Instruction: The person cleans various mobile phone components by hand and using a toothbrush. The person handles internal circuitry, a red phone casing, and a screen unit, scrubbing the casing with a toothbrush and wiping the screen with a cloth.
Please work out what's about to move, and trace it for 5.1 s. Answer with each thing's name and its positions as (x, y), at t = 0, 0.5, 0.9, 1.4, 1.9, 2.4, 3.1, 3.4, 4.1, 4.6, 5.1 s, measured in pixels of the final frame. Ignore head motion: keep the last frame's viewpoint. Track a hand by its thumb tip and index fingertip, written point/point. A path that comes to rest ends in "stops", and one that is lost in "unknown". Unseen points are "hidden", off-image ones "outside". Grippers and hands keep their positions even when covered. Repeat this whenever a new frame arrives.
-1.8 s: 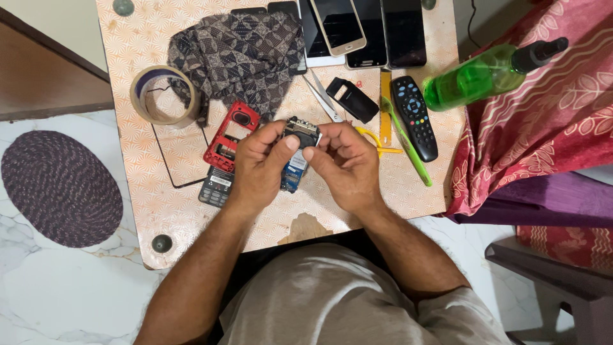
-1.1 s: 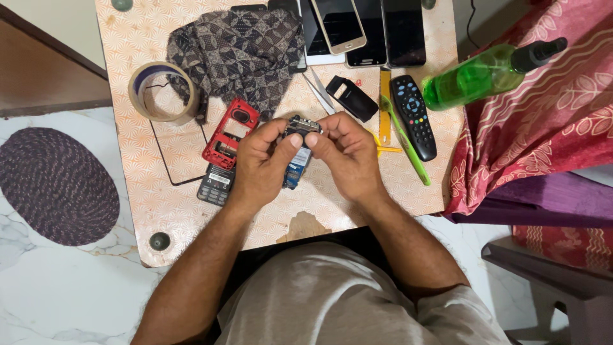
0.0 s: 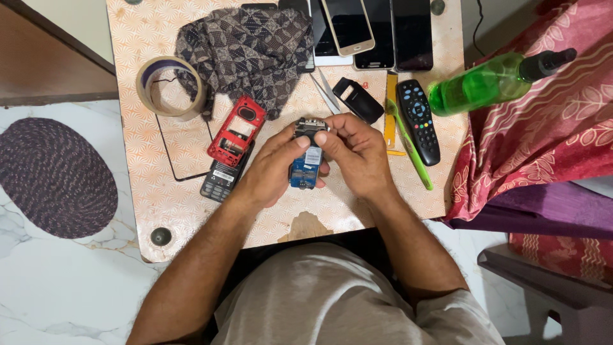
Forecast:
phone circuit board with screen: (306, 154) (301, 151) (301, 153) (301, 142) (314, 138) (314, 142) (325, 152) (328, 170) (318, 180) stops
red phone casing: (237, 132) (237, 132) (237, 132) (237, 132) (237, 132) (237, 132) (237, 132) (237, 132) (265, 124) (319, 139) (341, 127)
yellow utility knife: (393, 152) (393, 152) (393, 152) (393, 152) (393, 152) (393, 152) (393, 152) (393, 152) (393, 152) (393, 152) (379, 150)
left hand: (303, 137)/(322, 126) (300, 149)/(316, 118) (301, 148)/(319, 139) (289, 134)/(313, 121) (298, 136)/(304, 110) (302, 134)/(304, 116) (304, 136)/(305, 117) (258, 117)/(250, 100) (256, 133)/(238, 114) (308, 136)/(290, 113) (314, 108)/(312, 106)
right hand: (321, 136)/(318, 131) (316, 147)/(326, 127) (314, 147)/(322, 136) (288, 171)/(308, 130) (321, 153)/(320, 123) (332, 148)/(325, 127) (335, 149)/(330, 138) (337, 169)/(333, 158) (323, 175)/(323, 158) (332, 169)/(335, 162) (372, 156)/(377, 140)

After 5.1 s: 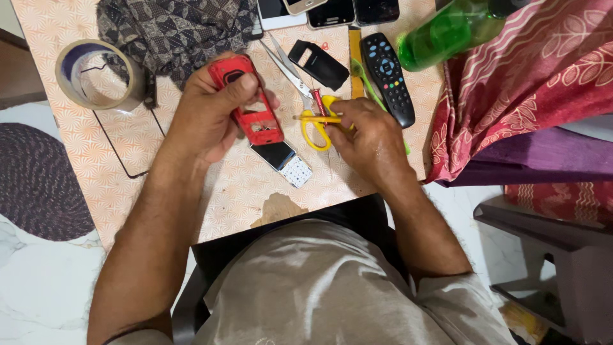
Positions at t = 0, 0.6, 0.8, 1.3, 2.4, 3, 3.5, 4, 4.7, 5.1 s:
red phone casing: (246, 101) (251, 107) (246, 108) (244, 100) (235, 93) (236, 93) (238, 103) (242, 110) (243, 110) (247, 115)
green toothbrush: (375, 96) (375, 96) (375, 96) (375, 96) (380, 102) (339, 139) (283, 80) (280, 91) (290, 84) (304, 78)
yellow utility knife: (329, 120) (332, 87) (324, 86) (316, 102) (311, 116) stops
left hand: (250, 81)/(251, 78) (224, 67)/(275, 86) (207, 67)/(274, 84) (204, 62)/(270, 75) (192, 57)/(261, 65) (197, 56)/(262, 53) (190, 59)/(266, 50) (181, 50)/(282, 68) (185, 52)/(282, 74) (193, 53)/(286, 73)
right hand: (334, 127)/(337, 108) (336, 104)/(338, 91) (335, 102)/(342, 86) (330, 115)/(326, 99) (387, 134)/(402, 125) (359, 147)/(352, 134) (327, 109)/(306, 85) (329, 104)/(305, 86) (337, 98)/(319, 78) (343, 97)/(325, 82)

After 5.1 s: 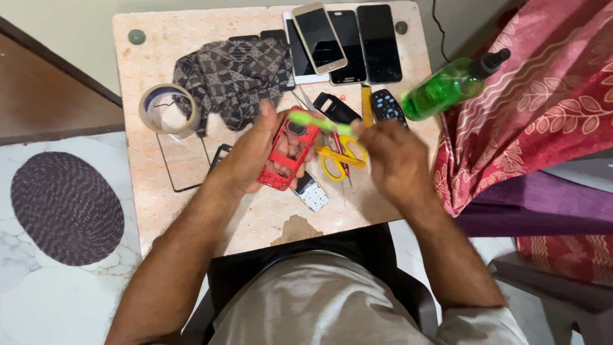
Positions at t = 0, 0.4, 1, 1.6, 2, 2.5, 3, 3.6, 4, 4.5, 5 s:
red phone casing: (289, 149) (289, 152) (290, 146) (290, 144) (282, 128) (279, 126) (264, 123) (263, 121) (259, 118) (282, 133) (282, 133)
green toothbrush: (333, 127) (335, 129) (333, 137) (330, 148) (308, 178) (303, 182) (313, 165) (304, 169) (306, 157) (319, 153) (322, 148)
left hand: (259, 101)/(320, 121) (263, 105)/(319, 129) (262, 108)/(314, 118) (265, 109)/(311, 126) (245, 97)/(299, 117) (242, 95)/(305, 101) (226, 93)/(287, 96) (224, 93)/(288, 96) (221, 87)/(285, 92) (257, 99)/(306, 113) (255, 100)/(306, 118)
right hand: (364, 141)/(351, 128) (366, 143)/(356, 129) (369, 149)/(358, 138) (368, 160)/(357, 148) (345, 180)/(331, 172) (329, 193)/(320, 178) (340, 183)/(329, 168) (331, 189)/(318, 172) (337, 175)/(326, 161) (356, 155)/(341, 145) (354, 152)/(345, 147)

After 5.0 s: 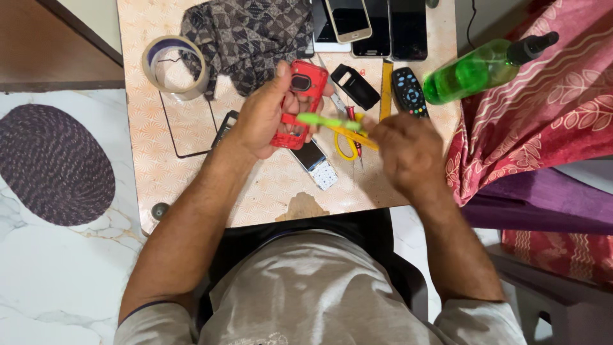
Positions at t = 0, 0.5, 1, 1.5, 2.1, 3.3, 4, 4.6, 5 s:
red phone casing: (299, 104) (305, 120) (304, 126) (300, 121) (298, 124) (300, 124) (296, 117) stops
green toothbrush: (340, 124) (363, 104) (353, 99) (332, 112) (336, 108) (347, 98) (344, 113) (334, 112) (337, 129)
left hand: (275, 65)/(325, 91) (284, 76)/(333, 108) (275, 71)/(338, 114) (265, 68)/(330, 108) (265, 72)/(329, 110) (262, 69)/(329, 104) (266, 73)/(322, 101) (267, 72)/(323, 105) (270, 72)/(308, 112)
right hand: (372, 130)/(364, 125) (395, 114)/(384, 104) (383, 110)/(374, 101) (363, 115)/(354, 108) (363, 112)/(356, 105) (380, 110)/(372, 97) (381, 126)/(370, 110) (366, 124)/(356, 108) (374, 133)/(360, 122)

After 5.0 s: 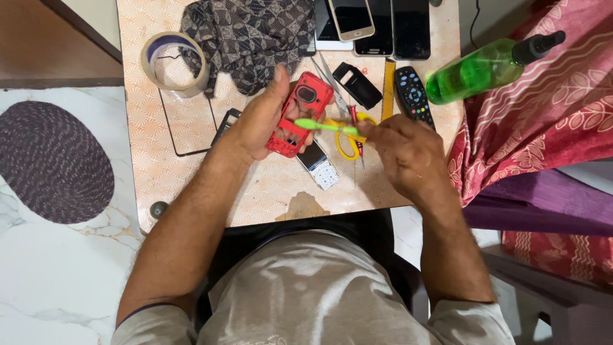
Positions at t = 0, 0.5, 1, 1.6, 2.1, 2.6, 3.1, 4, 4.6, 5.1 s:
phone circuit board with screen: (317, 164) (317, 164) (317, 164) (317, 164) (317, 164) (317, 164) (317, 164) (306, 163) (327, 106) (318, 103)
red phone casing: (300, 115) (297, 113) (295, 110) (290, 105) (293, 103) (281, 96) (275, 98) (277, 95) (293, 95) (298, 97)
green toothbrush: (339, 128) (330, 137) (323, 135) (338, 154) (381, 144) (405, 159) stops
left hand: (272, 70)/(309, 111) (266, 67)/(326, 97) (262, 64)/(323, 91) (259, 59)/(314, 88) (258, 60)/(317, 88) (244, 57)/(304, 80) (241, 59)/(304, 82) (235, 55)/(299, 81) (261, 70)/(305, 67) (282, 98)/(304, 68)
right hand: (377, 133)/(363, 122) (361, 143)/(347, 132) (357, 144)/(343, 135) (371, 169)/(360, 153) (393, 170)/(396, 152) (351, 301)/(328, 287) (355, 264)/(345, 243) (304, 175)/(314, 150) (335, 133)/(341, 102) (311, 127)/(324, 91)

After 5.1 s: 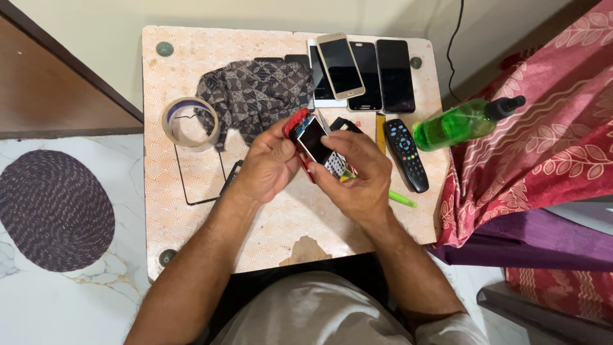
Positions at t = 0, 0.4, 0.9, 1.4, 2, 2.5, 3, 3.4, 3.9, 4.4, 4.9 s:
phone circuit board with screen: (319, 147) (319, 150) (317, 153) (317, 154) (310, 151) (331, 155) (336, 160) (334, 161) (337, 151) (316, 153) (317, 160)
red phone casing: (301, 142) (304, 142) (305, 145) (306, 148) (312, 151) (333, 149) (338, 154) (338, 154) (335, 149) (320, 152) (321, 158)
left hand: (287, 143)/(306, 116) (295, 152)/(308, 118) (296, 158)/(304, 121) (298, 158)/(312, 122) (288, 144)/(309, 119) (312, 148)/(318, 133) (319, 151)/(320, 144) (318, 151)/(319, 145) (320, 154)/(324, 136) (314, 149)/(312, 136) (315, 158)/(318, 140)
right hand: (313, 168)/(325, 138) (314, 171)/(326, 142) (313, 173)/(325, 145) (312, 173)/(326, 145) (332, 178)/(345, 145) (351, 172)/(334, 149) (371, 165)/(329, 164) (368, 164)/(328, 162) (341, 173)/(345, 150) (337, 179)/(336, 153) (334, 186)/(331, 173)

